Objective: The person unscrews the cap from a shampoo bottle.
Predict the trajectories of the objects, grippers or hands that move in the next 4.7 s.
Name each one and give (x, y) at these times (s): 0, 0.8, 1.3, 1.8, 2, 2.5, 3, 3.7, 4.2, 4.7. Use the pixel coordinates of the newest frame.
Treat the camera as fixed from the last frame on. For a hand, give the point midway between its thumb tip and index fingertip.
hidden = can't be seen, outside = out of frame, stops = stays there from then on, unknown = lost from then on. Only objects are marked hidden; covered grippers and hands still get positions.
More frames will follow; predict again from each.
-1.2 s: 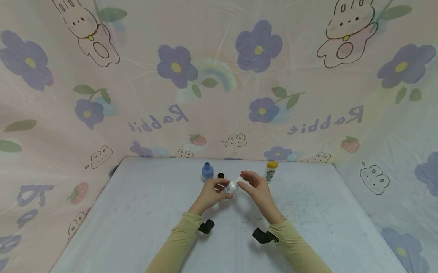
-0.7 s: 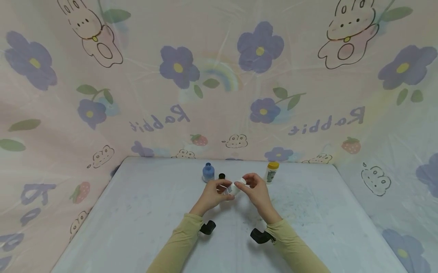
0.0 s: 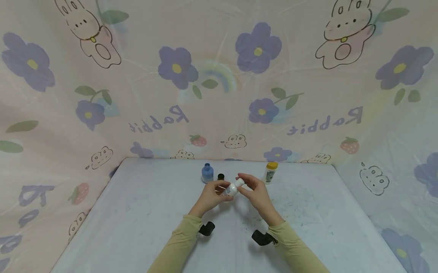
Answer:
small white bottle: (231, 190) (230, 193) (230, 194) (230, 195) (228, 194) (220, 192) (209, 188) (206, 183) stops
small white cap: (240, 183) (239, 185) (240, 186) (242, 185) (243, 183) (240, 185) (226, 188) (224, 187) (221, 187) (220, 188)
left hand: (235, 193) (234, 195) (233, 197) (232, 198) (230, 197) (221, 195) (212, 190) (210, 185) stops
right hand: (239, 182) (238, 186) (238, 187) (241, 185) (243, 184) (240, 185) (228, 190) (225, 188) (223, 189) (222, 190)

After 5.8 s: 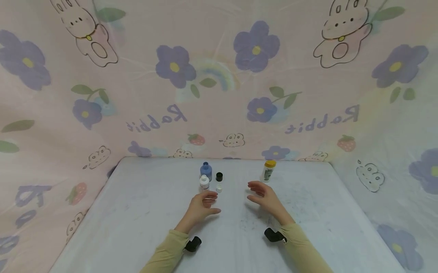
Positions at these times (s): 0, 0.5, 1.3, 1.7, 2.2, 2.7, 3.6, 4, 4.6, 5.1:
white shampoo bottle with green label: (267, 173) (267, 173) (267, 173) (267, 173) (266, 174) (267, 179) (251, 194) (240, 198) (232, 198) (227, 196)
yellow cap: (270, 163) (270, 163) (270, 163) (270, 163) (270, 164) (271, 168) (257, 183) (247, 186) (239, 186) (234, 186)
left hand: (220, 204) (239, 196) (258, 181) (266, 179) (269, 178) (268, 182) (251, 196) (243, 202) (236, 200) (230, 199)
right hand: (250, 191) (269, 189) (276, 170) (274, 166) (273, 167) (270, 170) (256, 186) (246, 189) (239, 189) (237, 188)

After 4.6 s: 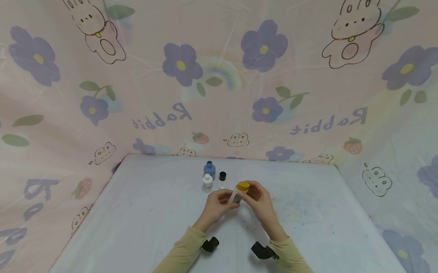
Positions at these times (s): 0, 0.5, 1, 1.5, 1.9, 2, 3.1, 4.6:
white shampoo bottle with green label: (236, 197) (230, 196) stops
left hand: (240, 200) (233, 199) (233, 200) (233, 201) (233, 201) stops

